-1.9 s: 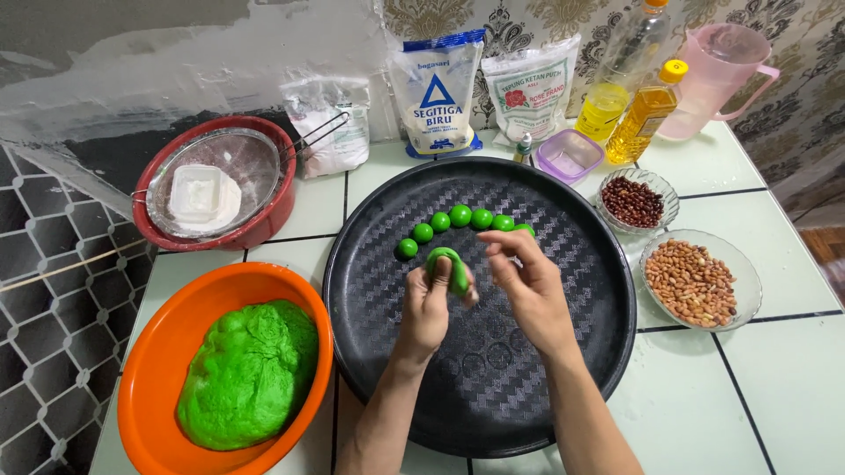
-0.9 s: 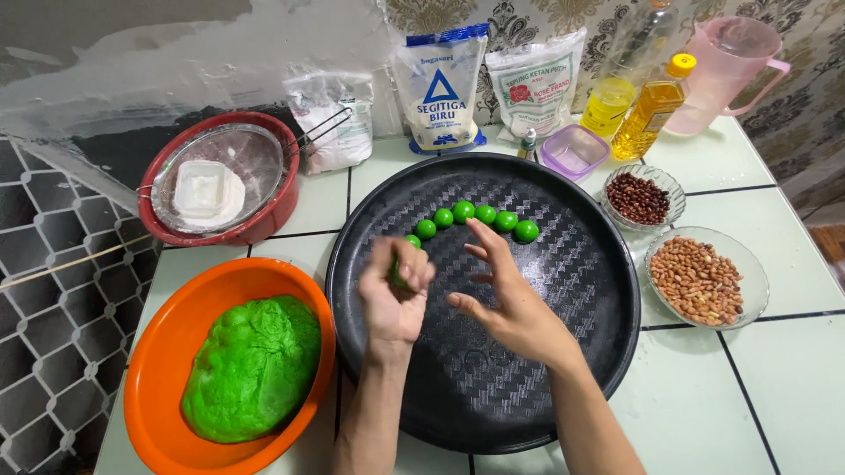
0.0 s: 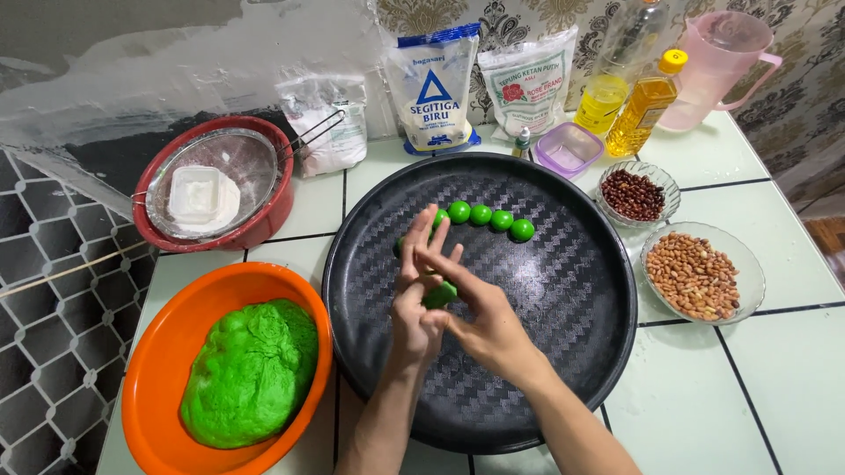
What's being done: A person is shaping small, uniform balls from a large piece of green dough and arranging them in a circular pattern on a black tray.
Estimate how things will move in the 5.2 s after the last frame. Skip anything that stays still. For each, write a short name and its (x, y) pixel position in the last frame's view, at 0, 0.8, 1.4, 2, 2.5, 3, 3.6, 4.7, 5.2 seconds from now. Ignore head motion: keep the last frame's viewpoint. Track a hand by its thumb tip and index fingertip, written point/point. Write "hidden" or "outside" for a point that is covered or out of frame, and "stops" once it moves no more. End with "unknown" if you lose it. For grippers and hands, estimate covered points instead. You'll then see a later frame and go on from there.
small piece of green dough: (441, 293) (520, 250) (512, 266) (522, 292) (500, 281) (489, 285) (478, 288) hidden (475, 332)
left hand: (436, 284)/(423, 212) (401, 251)/(440, 222) (416, 252)/(447, 232) (425, 256)/(453, 237) (456, 269)/(478, 248) (461, 270)/(476, 247) (501, 312)/(505, 274) (440, 285)/(442, 234) (483, 372)/(483, 247)
right hand: (425, 314)/(421, 250) (526, 250)/(517, 219) (509, 245)/(511, 215) (514, 259)/(510, 222) (496, 276)/(525, 225) (504, 280)/(516, 227) (484, 287)/(489, 236) (516, 284)/(518, 239) (495, 252)/(468, 212)

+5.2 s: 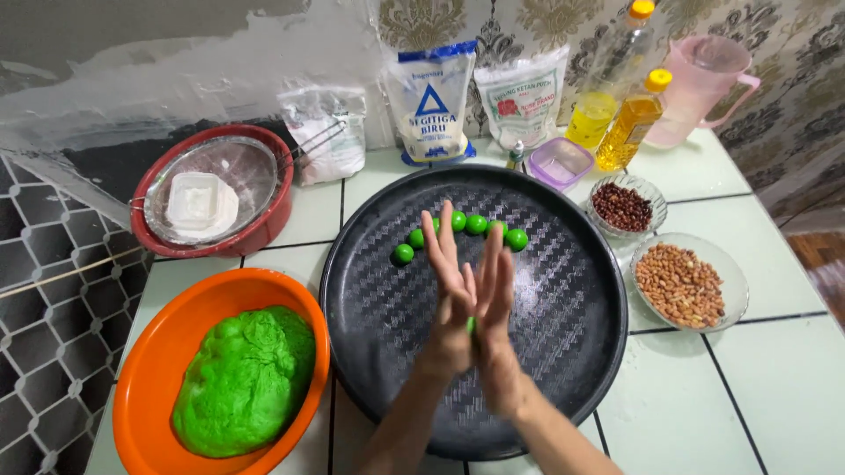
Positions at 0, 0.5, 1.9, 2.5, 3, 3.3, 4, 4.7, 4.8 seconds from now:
small piece of green dough: (471, 326) (468, 333) hidden hidden (462, 348) (458, 346) (445, 328) (433, 312) (430, 313)
left hand: (481, 357)/(480, 242) (443, 337)/(457, 240) (398, 294)/(425, 231) (396, 281)/(424, 222) (405, 309)/(440, 247) (394, 308)/(433, 241) (376, 289)/(438, 226) (362, 248)/(442, 203) (364, 251)/(443, 210)
right hand: (490, 253)/(464, 214) (479, 334)/(497, 260) (432, 305)/(451, 222) (452, 345)/(442, 237) (482, 313)/(488, 226) (445, 300)/(484, 230) (419, 326)/(452, 228) (428, 251)/(449, 186) (419, 253)/(442, 192)

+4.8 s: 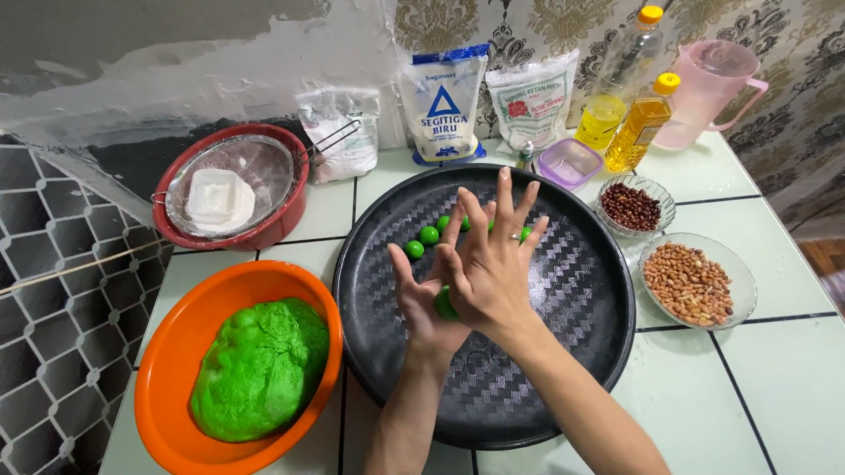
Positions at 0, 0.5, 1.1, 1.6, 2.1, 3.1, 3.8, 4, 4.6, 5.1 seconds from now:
small piece of green dough: (446, 303) (444, 296) (437, 292) (421, 292) (433, 255) (436, 288) (420, 296) (442, 292) (443, 283) (410, 279)
left hand: (384, 243)/(459, 205) (378, 237)/(457, 203) (373, 238)/(434, 207) (362, 237)/(424, 200) (378, 241)/(433, 211) (377, 233)/(436, 211) (373, 228)/(431, 203) (379, 233)/(432, 209) (397, 231)/(442, 201) (362, 234)/(399, 209)
right hand: (438, 245)/(461, 187) (432, 232)/(443, 184) (432, 233)/(420, 204) (428, 287)/(424, 273) (431, 271)/(421, 259) (417, 232)/(421, 197) (409, 234)/(404, 209) (435, 203)/(399, 220) (579, 200)/(567, 180) (688, 289)/(676, 276)

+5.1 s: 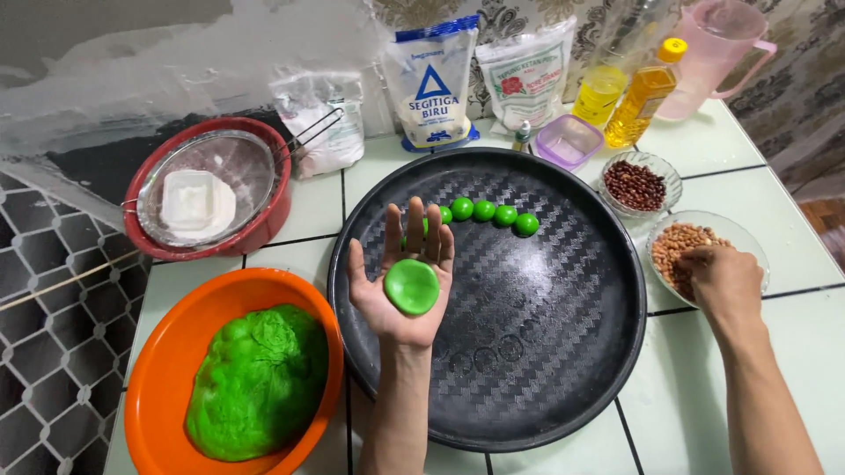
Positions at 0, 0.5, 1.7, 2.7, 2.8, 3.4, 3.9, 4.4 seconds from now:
small piece of green dough: (411, 286) (407, 283) (439, 290) stops
left hand: (354, 240)/(393, 210) (354, 239)/(384, 210) (388, 241)/(430, 220) (399, 240)/(438, 222) stops
right hand: (696, 267)/(683, 254) (703, 265)/(687, 248) (452, 282)/(430, 293) (442, 303)/(439, 306) (446, 297)/(442, 301) (449, 284)/(435, 299) (452, 312)/(442, 300) (455, 313)/(450, 311)

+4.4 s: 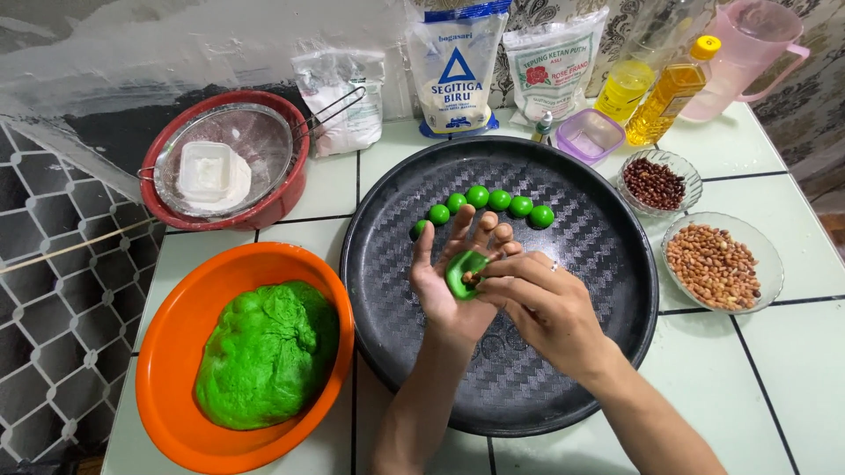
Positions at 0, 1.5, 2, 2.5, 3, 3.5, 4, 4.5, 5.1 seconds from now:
small piece of green dough: (465, 274) (476, 285) (467, 270) (477, 257) (488, 278) (489, 277) (477, 271) stops
left hand: (426, 223)/(469, 210) (431, 233)/(503, 186) (431, 216)/(481, 196) (429, 216)/(478, 198) (444, 225)/(516, 205) (444, 224)/(516, 207) (426, 218)/(488, 198) (428, 223)/(476, 200) (428, 232)/(467, 204)
right hand: (480, 297)/(475, 295) (488, 286)/(483, 268) (490, 281)/(471, 259) (486, 282)/(481, 251) (502, 296)/(493, 242) (492, 292)/(480, 266) (488, 289)/(478, 260) (479, 280)/(480, 251) (485, 269)/(478, 256)

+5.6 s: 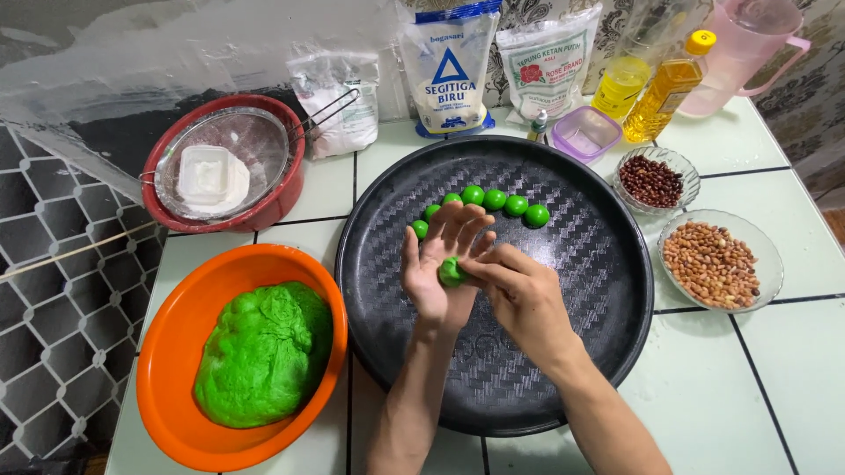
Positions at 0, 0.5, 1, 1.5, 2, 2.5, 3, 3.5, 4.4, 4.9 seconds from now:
left hand: (405, 231)/(455, 206) (397, 239)/(448, 209) (400, 252)/(463, 222) (407, 251)/(467, 221) (407, 236)/(455, 214) (408, 228)/(455, 207) (402, 229)/(454, 209) (402, 229)/(457, 205) (408, 247)/(455, 221) (405, 242)/(452, 214)
right hand: (477, 275)/(459, 265) (467, 282)/(456, 256) (460, 289)/(458, 267) (469, 290)/(456, 266) (461, 286)/(455, 261) (465, 276)/(456, 257) (475, 276)/(462, 264) (473, 271)/(465, 257) (471, 280)/(458, 270) (457, 286)/(453, 264)

